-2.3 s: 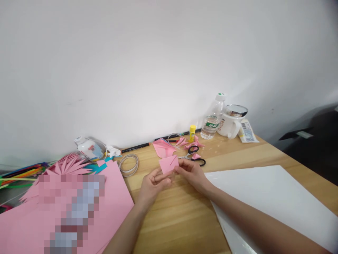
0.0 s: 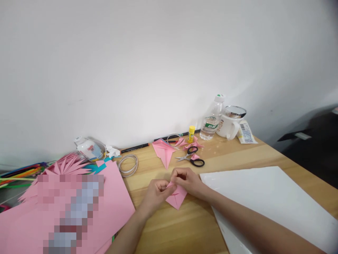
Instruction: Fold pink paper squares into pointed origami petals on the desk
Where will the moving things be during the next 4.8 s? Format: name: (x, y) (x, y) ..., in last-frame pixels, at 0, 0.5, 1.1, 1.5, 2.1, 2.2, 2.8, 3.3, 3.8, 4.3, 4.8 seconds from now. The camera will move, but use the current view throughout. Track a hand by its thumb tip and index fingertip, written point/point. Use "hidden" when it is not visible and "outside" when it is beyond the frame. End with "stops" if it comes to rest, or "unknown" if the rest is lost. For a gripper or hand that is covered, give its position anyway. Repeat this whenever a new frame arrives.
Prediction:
small folded pink paper: (176, 195) (171, 184) (164, 171) (164, 171) (165, 171) (165, 171) (166, 172) (168, 173) (168, 176) stops
right hand: (172, 180)/(175, 185) (170, 176)/(170, 175) (168, 188)/(164, 182) (171, 180)/(167, 181) (173, 179)/(163, 173) (173, 178)/(164, 174) (169, 180)/(170, 179) (170, 180)/(169, 177) (169, 181)/(168, 179) (169, 180)/(166, 179) (168, 186)/(166, 178)

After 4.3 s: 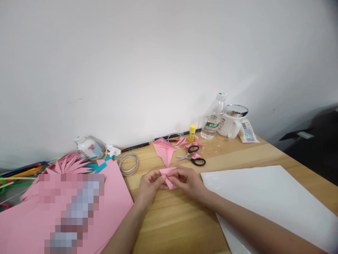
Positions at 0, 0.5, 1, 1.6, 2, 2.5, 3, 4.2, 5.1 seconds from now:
left hand: (167, 176)/(169, 175) (167, 175)/(167, 177) (167, 175)/(166, 177) (168, 176)/(166, 178) (168, 176)/(166, 179) (166, 177)/(168, 178) (166, 178)/(165, 177) (165, 177)/(164, 175) (164, 176)/(163, 179)
right hand: (170, 179)/(166, 178) (168, 185)/(167, 177) (171, 186)/(166, 178) (168, 182)/(165, 178) (170, 183)/(167, 178) (170, 182)/(168, 179) (171, 182)/(168, 180) stops

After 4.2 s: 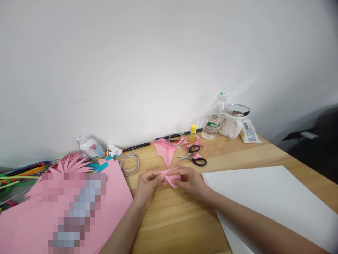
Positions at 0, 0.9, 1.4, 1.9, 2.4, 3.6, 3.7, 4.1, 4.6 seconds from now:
left hand: (166, 176)/(165, 175) (165, 176)/(164, 178) (166, 175)/(166, 177) (169, 177)/(164, 180) (166, 174)/(162, 180) (170, 178)/(167, 183) stops
right hand: (173, 181)/(165, 176) (174, 183)/(165, 177) (174, 183)/(166, 177) (173, 184)/(166, 177) (170, 185)/(172, 169) (170, 181)/(176, 180) (171, 182)/(176, 180) (170, 180)/(172, 177) (171, 180)/(172, 176)

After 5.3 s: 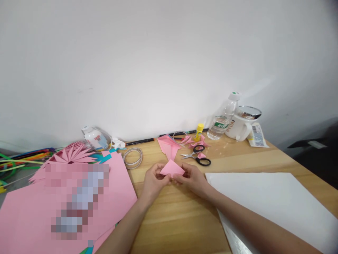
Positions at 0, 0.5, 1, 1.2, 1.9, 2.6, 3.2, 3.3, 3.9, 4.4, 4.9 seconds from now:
small folded pink paper: (172, 169) (174, 169) (172, 173) (173, 177) (174, 176) (175, 175) (180, 184) (180, 186) (180, 182) (181, 186) (176, 175)
left hand: (173, 175)/(168, 170) (169, 172)/(164, 162) (171, 171)/(169, 178) (174, 172)/(171, 181) (177, 178)/(177, 180) (176, 177)/(177, 180) (182, 184)/(178, 190) (184, 186)/(179, 192) (182, 181)/(176, 185) (183, 185)/(177, 189) (178, 176)/(173, 181)
right hand: (173, 176)/(173, 174) (177, 175)/(181, 176) (175, 172)/(176, 175) (175, 171)/(179, 174) (176, 171)/(176, 174) (176, 170)/(177, 173) (175, 177)/(175, 176) (174, 179)/(175, 179) (175, 173)/(179, 176) (175, 176)/(178, 177) (177, 170)/(176, 168)

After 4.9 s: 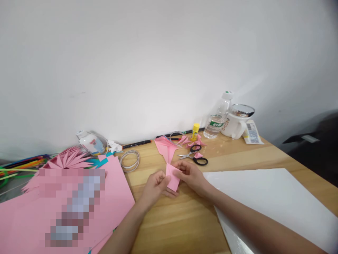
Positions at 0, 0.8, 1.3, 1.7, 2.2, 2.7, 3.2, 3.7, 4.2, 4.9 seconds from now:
small folded pink paper: (173, 177) (171, 181) (169, 181) (169, 181) (170, 183) (172, 186) (172, 179) (172, 179) (171, 179) (171, 182)
left hand: (175, 177)/(170, 183) (168, 172)/(169, 179) (166, 169)/(169, 175) (167, 171)/(169, 179) (167, 171)/(168, 181) (168, 173)/(168, 183) (175, 178)/(173, 180) (172, 175)/(175, 186) (175, 180)/(178, 185) (178, 184)/(176, 187)
right hand: (173, 171)/(173, 169) (173, 175)/(174, 177) (171, 180)/(169, 179) (170, 178)/(173, 178) (171, 177)/(172, 177) (170, 182)/(173, 178) (172, 174)/(172, 172) (172, 176)/(175, 178) (172, 178)/(175, 178) (174, 171)/(176, 177)

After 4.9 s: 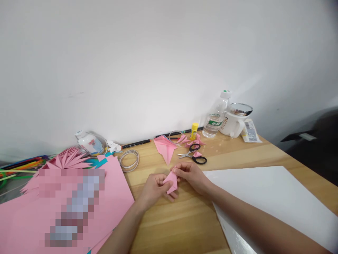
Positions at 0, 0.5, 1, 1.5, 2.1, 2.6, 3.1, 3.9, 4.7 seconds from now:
left hand: (177, 182)/(175, 186) (177, 181)/(176, 187) (178, 182)/(177, 187) (175, 179)/(176, 186) (175, 181)/(179, 187) (178, 184)/(179, 188) (177, 181)/(178, 187) (175, 176)/(173, 183) (166, 171)/(162, 180)
right hand: (174, 170)/(175, 176) (174, 170)/(174, 176) (173, 168)/(177, 178) (172, 173)/(175, 176) (172, 173)/(176, 175) (172, 170)/(176, 177) (171, 173)/(174, 179) (170, 174)/(174, 179) (169, 176)/(172, 182)

